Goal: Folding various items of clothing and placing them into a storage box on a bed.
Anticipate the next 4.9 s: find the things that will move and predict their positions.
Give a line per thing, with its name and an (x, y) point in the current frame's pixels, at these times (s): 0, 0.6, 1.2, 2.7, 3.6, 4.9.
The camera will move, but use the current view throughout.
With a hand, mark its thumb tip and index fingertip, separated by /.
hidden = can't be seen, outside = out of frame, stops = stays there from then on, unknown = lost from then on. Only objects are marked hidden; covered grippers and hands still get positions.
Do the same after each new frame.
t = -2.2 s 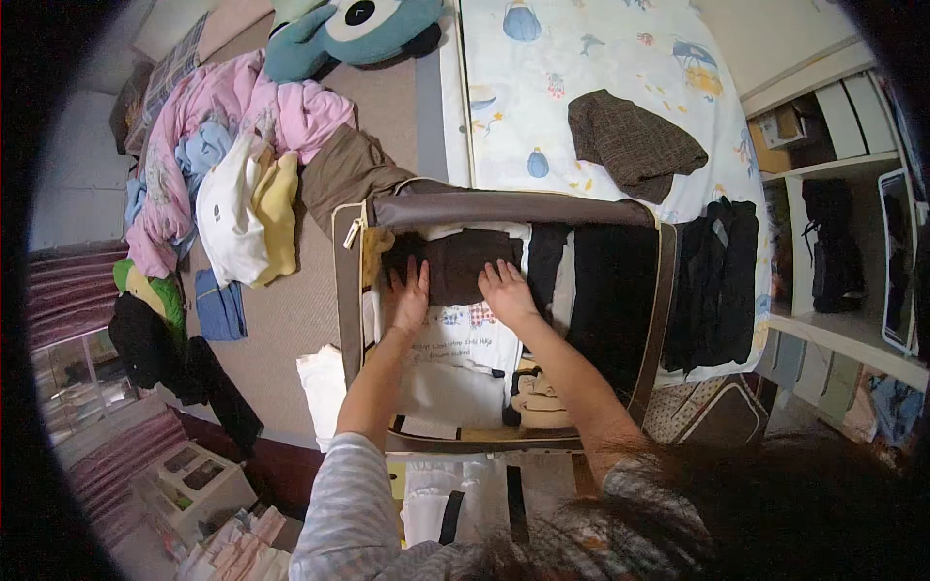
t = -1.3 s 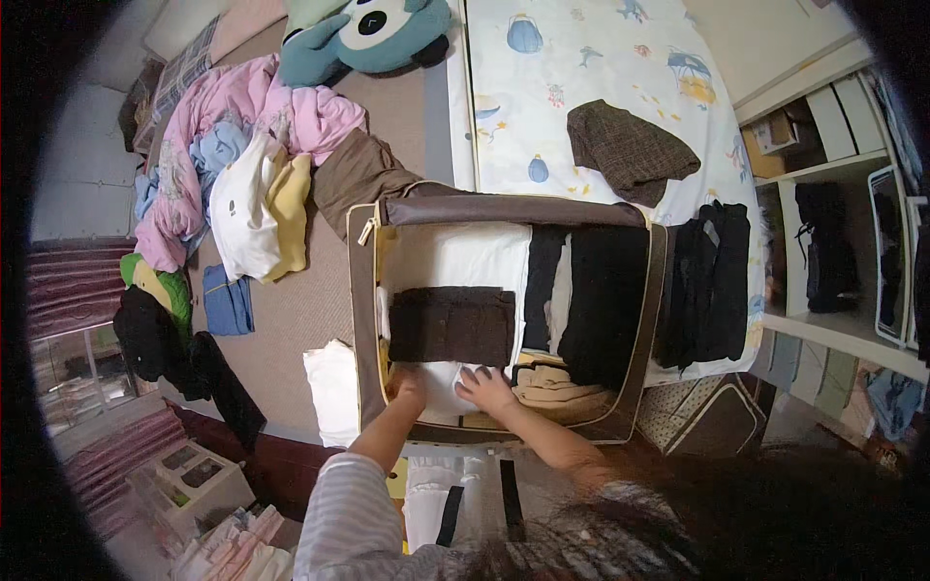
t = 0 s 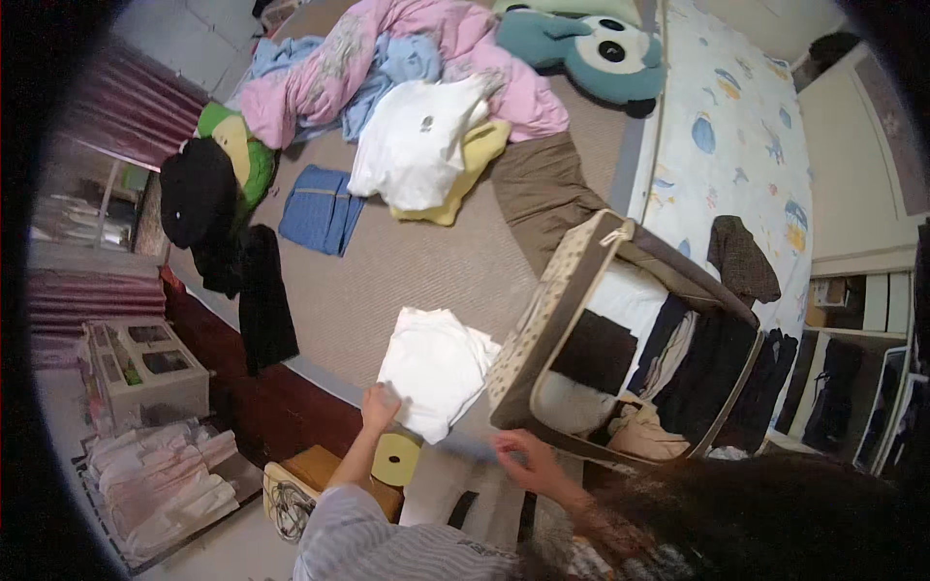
white long-sleeved shirt: (434, 370) (423, 363) (391, 435) (120, 391) (150, 384) (222, 247)
left hand: (399, 401)/(382, 384) (418, 379)/(408, 364) (363, 429)/(384, 420) (61, 312)/(69, 314) unknown
right hand: (501, 457)/(496, 437) (429, 395)/(442, 387) (433, 433)/(446, 420) unknown

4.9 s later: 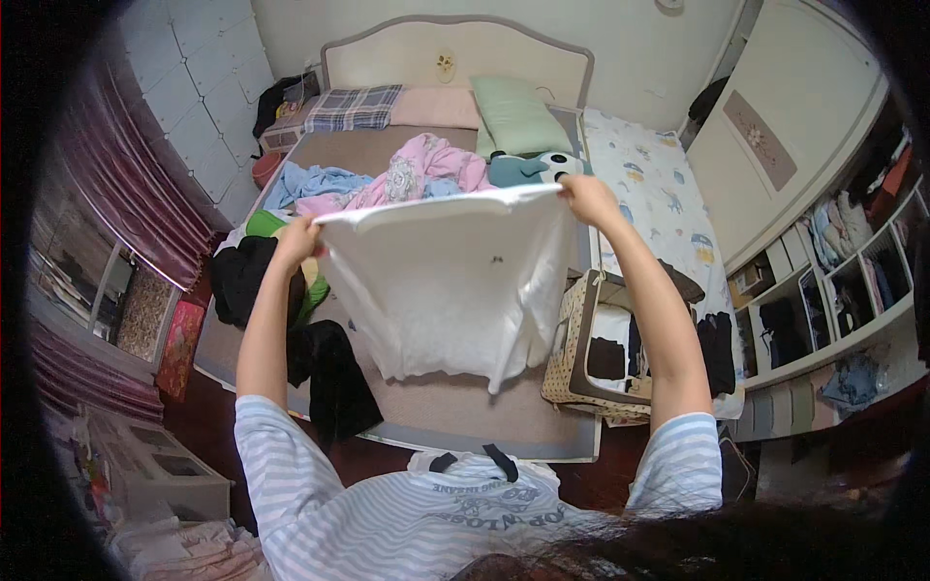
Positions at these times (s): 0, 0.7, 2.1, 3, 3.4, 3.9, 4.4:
white long-sleeved shirt: (448, 283) (443, 307) (465, 389) (487, 382) (479, 386) (486, 386) (492, 380)
left hand: (318, 225)/(323, 227) (352, 377)/(360, 360) (401, 327)/(397, 326) (421, 341)/(413, 336) (377, 374)/(371, 380) (395, 369)/(380, 375) (415, 343)/(417, 345)
right hand: (567, 197)/(565, 195) (558, 332)/(557, 324) (442, 501)/(446, 494) (487, 473)/(491, 474) (468, 455)/(468, 447) (480, 452)/(482, 448) (484, 452)/(485, 450)

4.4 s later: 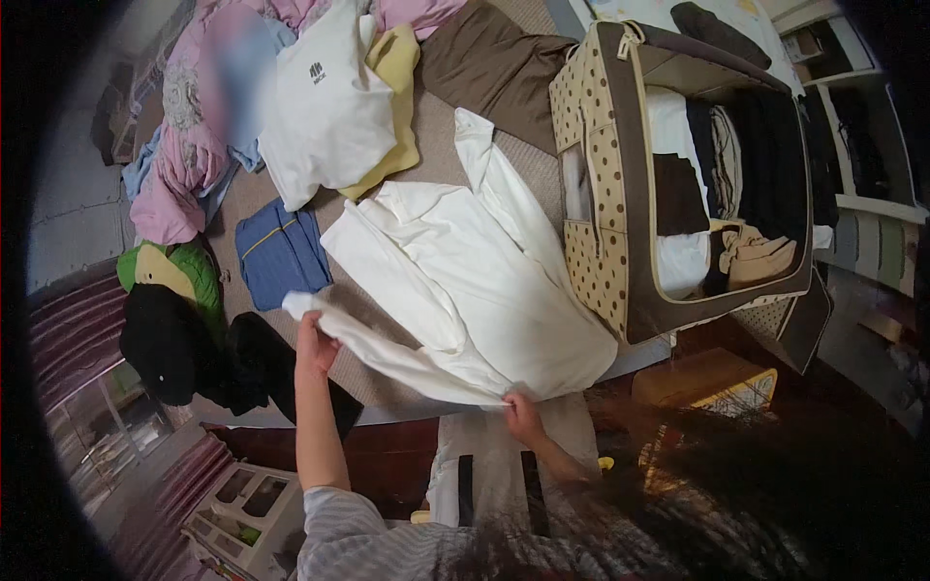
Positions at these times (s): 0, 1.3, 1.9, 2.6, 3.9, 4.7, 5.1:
white long-sleeved shirt: (472, 290) (479, 292) (440, 319) (427, 337) (431, 348) (424, 352) (421, 349)
left hand: (323, 311)/(332, 306) (335, 249)/(333, 263) (314, 328)/(312, 332) (336, 301)/(325, 283) (378, 365)/(370, 344) (370, 443)/(376, 437) (345, 365)/(337, 342)
right hand: (507, 406)/(507, 400) (506, 406)/(513, 397) (516, 410)/(523, 402) (525, 272)/(547, 257) (476, 443)/(468, 434) (447, 449)/(439, 439) (480, 383)/(481, 376)

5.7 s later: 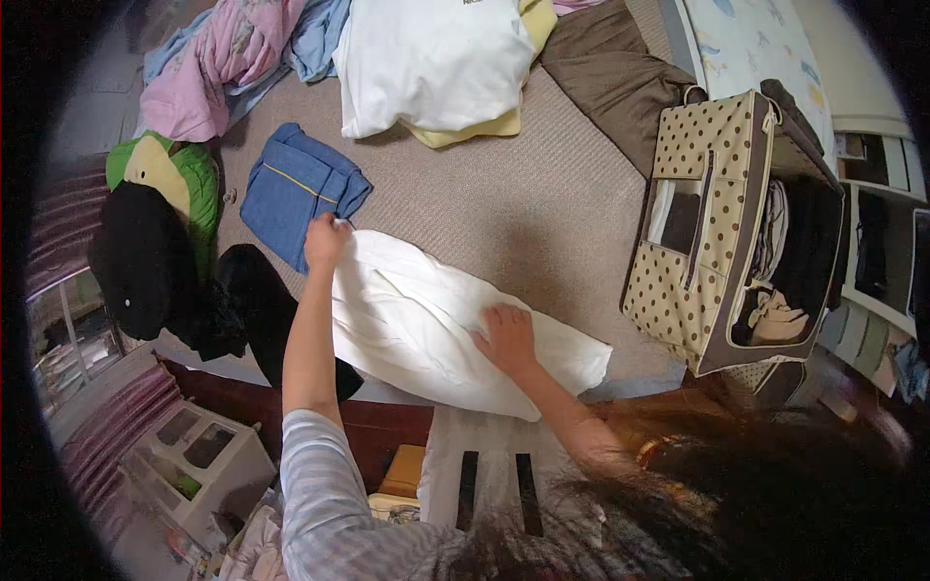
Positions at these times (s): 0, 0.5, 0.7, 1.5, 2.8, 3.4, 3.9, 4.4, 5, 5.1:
white long-sleeved shirt: (443, 327) (433, 318) (434, 322) (445, 327) (444, 311) (453, 311) (490, 315) (515, 357) (497, 331) (506, 327)
left hand: (345, 224)/(327, 220) (331, 190)/(331, 194) (319, 203)/(318, 205) (486, 410)/(492, 386) (383, 323)/(410, 310) (428, 351)/(427, 339) (493, 394)/(489, 385) (459, 411)/(441, 395) (445, 332)/(431, 321) (443, 328)/(438, 324)
right hand: (482, 330)/(487, 316) (498, 313)/(501, 306) (480, 347)/(479, 334) (594, 357)/(575, 350) (459, 230)/(463, 214) (517, 281)/(524, 274) (568, 339)/(575, 325) (592, 389)/(599, 378) (562, 318)/(572, 314) (565, 317)/(575, 315)

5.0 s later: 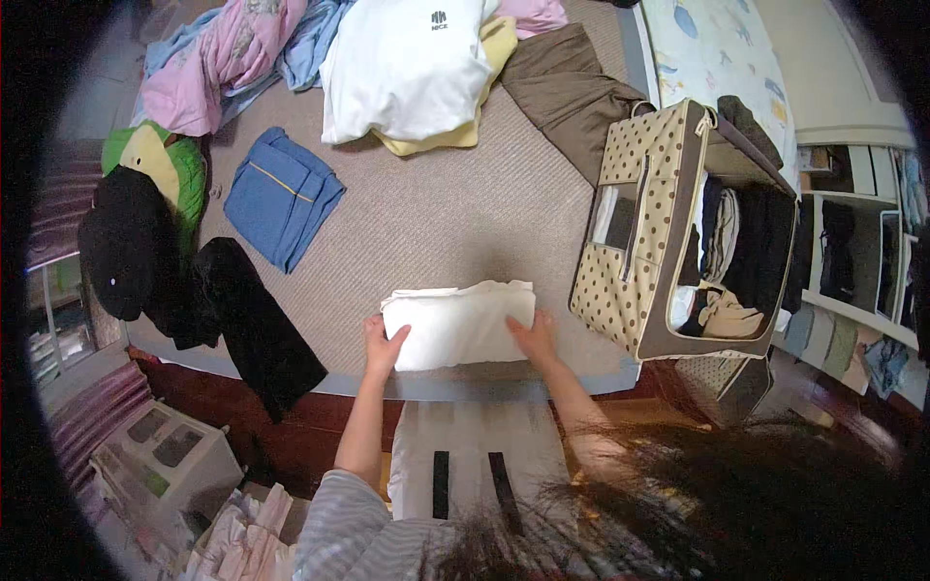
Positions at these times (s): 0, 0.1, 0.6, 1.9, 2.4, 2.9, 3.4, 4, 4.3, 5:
white long-sleeved shirt: (459, 325) (468, 322) (466, 321) (467, 315) (606, 418) (704, 209) (683, 189) (677, 187) (698, 198) (698, 198)
white sweatshirt with NICE logo: (407, 65) (407, 65) (407, 65) (407, 65) (407, 65) (407, 65) (407, 65) (407, 65) (407, 65) (424, 49)
left hand: (411, 324)/(399, 313) (409, 319)/(405, 316) (388, 291)/(395, 298) (424, 325)/(421, 320) (505, 419)/(500, 386) (653, 198)/(638, 177) (647, 177)/(648, 146) (641, 189)/(624, 154) (673, 234)/(659, 206) (447, 131)/(432, 76)
right hand: (520, 315)/(530, 313) (523, 315)/(533, 314) (538, 297)/(542, 301) (523, 316)/(548, 315) (648, 434)/(648, 395) (730, 235)/(733, 222) (688, 197)/(699, 191) (683, 208)/(693, 186) (696, 246)/(703, 226) (833, 471)/(849, 456)

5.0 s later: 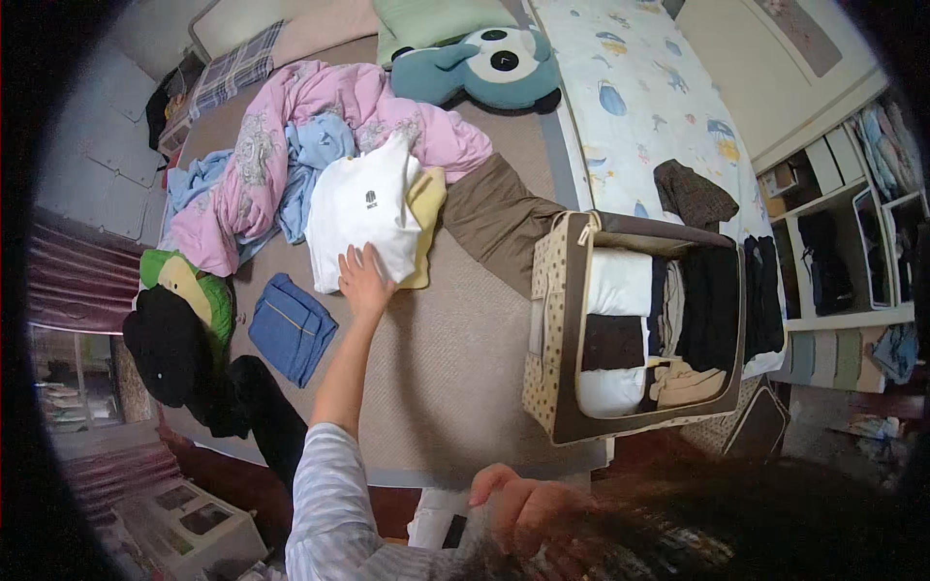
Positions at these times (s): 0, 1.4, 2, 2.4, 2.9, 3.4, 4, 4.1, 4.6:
white sweatshirt with NICE logo: (363, 215) (429, 418) (422, 419) (425, 509) (417, 544) (288, 474) (254, 428) (261, 434) (311, 460)
left hand: (385, 285)/(363, 247) (421, 468)/(414, 453) (405, 429)/(401, 408) outside outside (155, 562)/(142, 546) unknown
right hand: (551, 542)/(528, 530) (583, 503)/(592, 498) (586, 504)/(590, 502) (502, 509)/(469, 488) (503, 529)/(494, 495) unknown

